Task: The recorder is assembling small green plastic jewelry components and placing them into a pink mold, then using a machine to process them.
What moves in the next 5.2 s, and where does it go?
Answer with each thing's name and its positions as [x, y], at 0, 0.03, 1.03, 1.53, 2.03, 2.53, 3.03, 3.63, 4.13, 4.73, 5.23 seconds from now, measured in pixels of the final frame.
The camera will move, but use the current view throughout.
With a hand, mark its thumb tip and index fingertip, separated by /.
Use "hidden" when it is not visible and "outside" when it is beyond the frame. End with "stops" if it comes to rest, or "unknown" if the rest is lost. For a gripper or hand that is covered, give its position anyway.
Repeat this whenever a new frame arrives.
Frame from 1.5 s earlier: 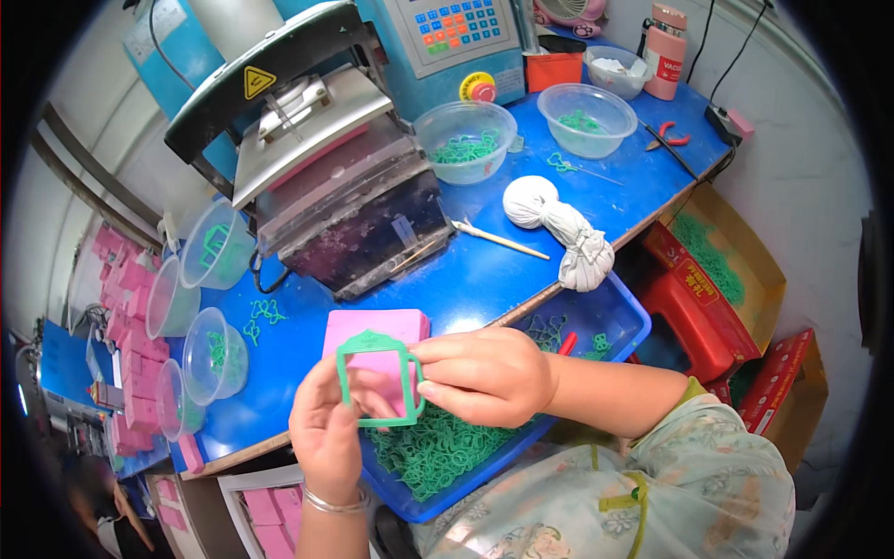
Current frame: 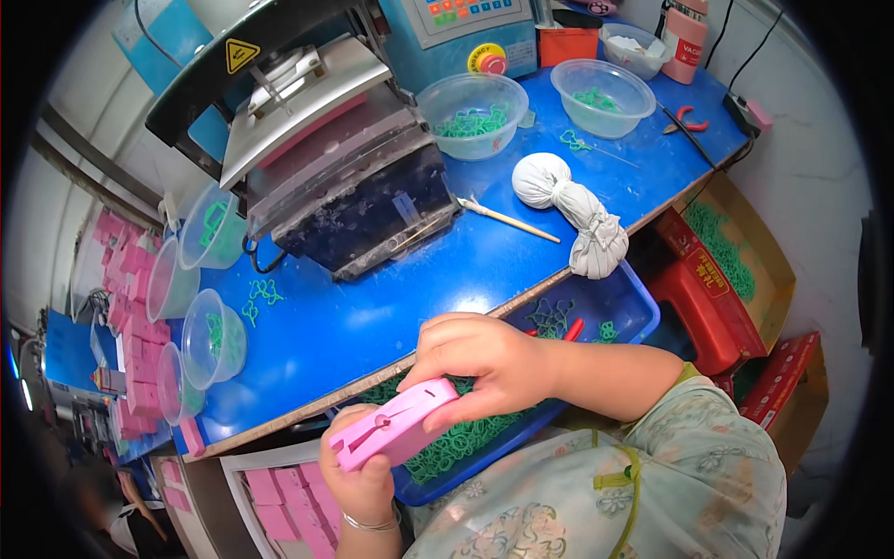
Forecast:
pink square mold: [395, 423] [395, 424] [403, 408] [305, 458] [269, 453] [316, 339] [428, 467] [427, 415] [322, 235] [302, 120] [314, 143]
pink square mold: [311, 129] [311, 129] [311, 129] [311, 129] [395, 343] [352, 357] [313, 368] [313, 368] [313, 368] [327, 352] [377, 364]
clear plastic plate: [335, 165] [335, 165] [335, 165] [332, 166] [438, 400] [440, 438] [424, 416] [467, 408] [388, 330] [334, 164] [326, 176]
left hand: [382, 460]/[361, 416] [387, 454]/[365, 414] [445, 444]/[356, 388] [293, 527]/[337, 399] [369, 493]/[242, 417] [350, 379]/[270, 312] [479, 493]/[462, 478] [479, 479]/[435, 419] [357, 350]/[311, 312] [370, 369]/[316, 310] [394, 387]/[351, 300]
right hand: [437, 433]/[414, 396] [434, 430]/[414, 393] [397, 387]/[387, 377] [407, 98]/[361, 162] [500, 396]/[464, 413] [522, 479]/[463, 442] [508, 478]/[486, 479] [513, 478]/[494, 485] [477, 299]/[411, 347] [393, 121]/[387, 178] [372, 123]/[380, 180]

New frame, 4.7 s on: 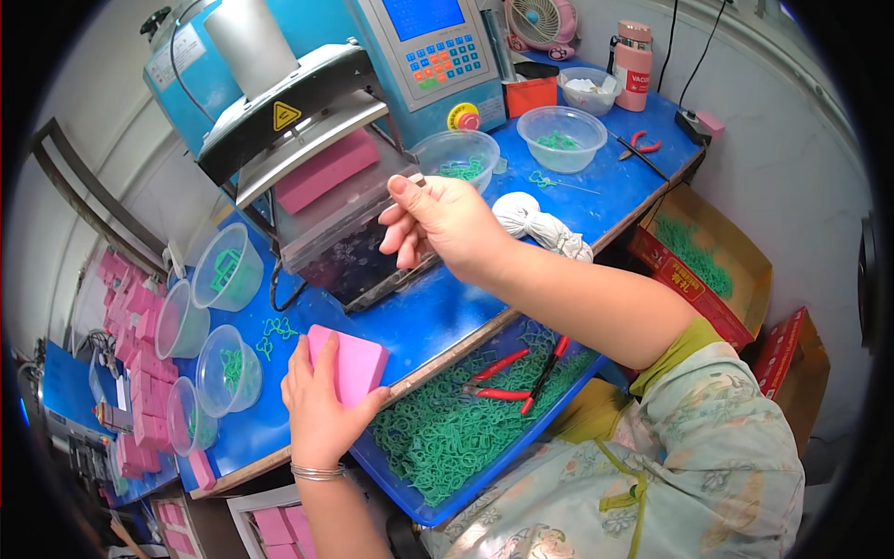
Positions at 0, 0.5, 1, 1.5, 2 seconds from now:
pink square mold: [327, 172] [336, 191] [336, 191] [336, 191] hidden
pink square mold: [348, 365] [392, 369] [399, 368] [362, 439] outside
left hand: [380, 394]/[329, 342] [404, 408]/[360, 330] [404, 413]/[357, 327] [404, 458]/[344, 405] outside
right hand: [396, 173]/[391, 220] [377, 176]/[386, 222] [367, 175]/[376, 218] [392, 159]/[405, 201] [391, 158]/[410, 199]

